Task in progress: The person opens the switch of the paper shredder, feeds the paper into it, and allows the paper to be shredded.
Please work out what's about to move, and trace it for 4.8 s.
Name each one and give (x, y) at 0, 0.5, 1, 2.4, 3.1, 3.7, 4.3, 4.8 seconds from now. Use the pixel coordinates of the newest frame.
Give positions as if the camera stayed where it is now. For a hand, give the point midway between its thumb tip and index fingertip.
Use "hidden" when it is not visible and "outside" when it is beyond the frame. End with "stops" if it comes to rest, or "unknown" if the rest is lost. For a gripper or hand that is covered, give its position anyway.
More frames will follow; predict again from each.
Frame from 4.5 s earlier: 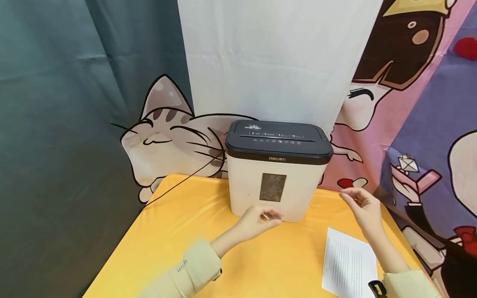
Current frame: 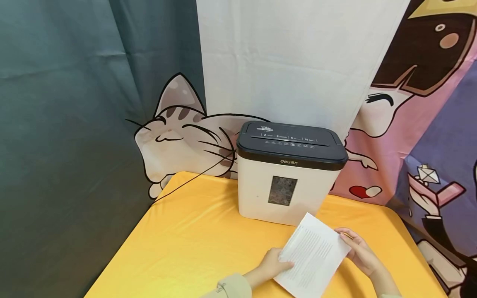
printed white paper sheet: (312, 257) (292, 261) (277, 262) (276, 240) (277, 218) (282, 203) (289, 169) (296, 138)
left hand: (293, 263) (274, 257) (260, 258) (251, 236) (249, 213) (252, 197) (256, 163) (263, 131)
right hand: (340, 236) (318, 249) unknown

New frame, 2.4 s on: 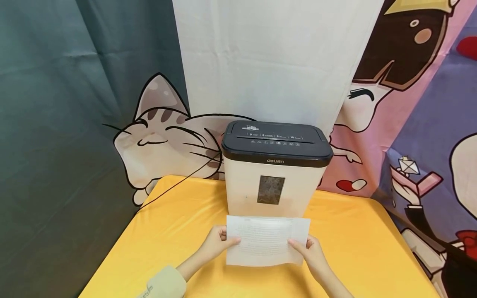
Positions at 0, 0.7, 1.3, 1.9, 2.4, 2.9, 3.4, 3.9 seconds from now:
printed white paper sheet: (266, 241) (266, 219) (271, 203) (275, 168) (281, 136) (281, 124) stops
left hand: (241, 238) (238, 215) (240, 199) (242, 163) (247, 130) (248, 117) stops
right hand: (289, 239) (293, 221) (304, 205) (315, 175) (319, 142) (317, 129) (315, 123) (313, 124)

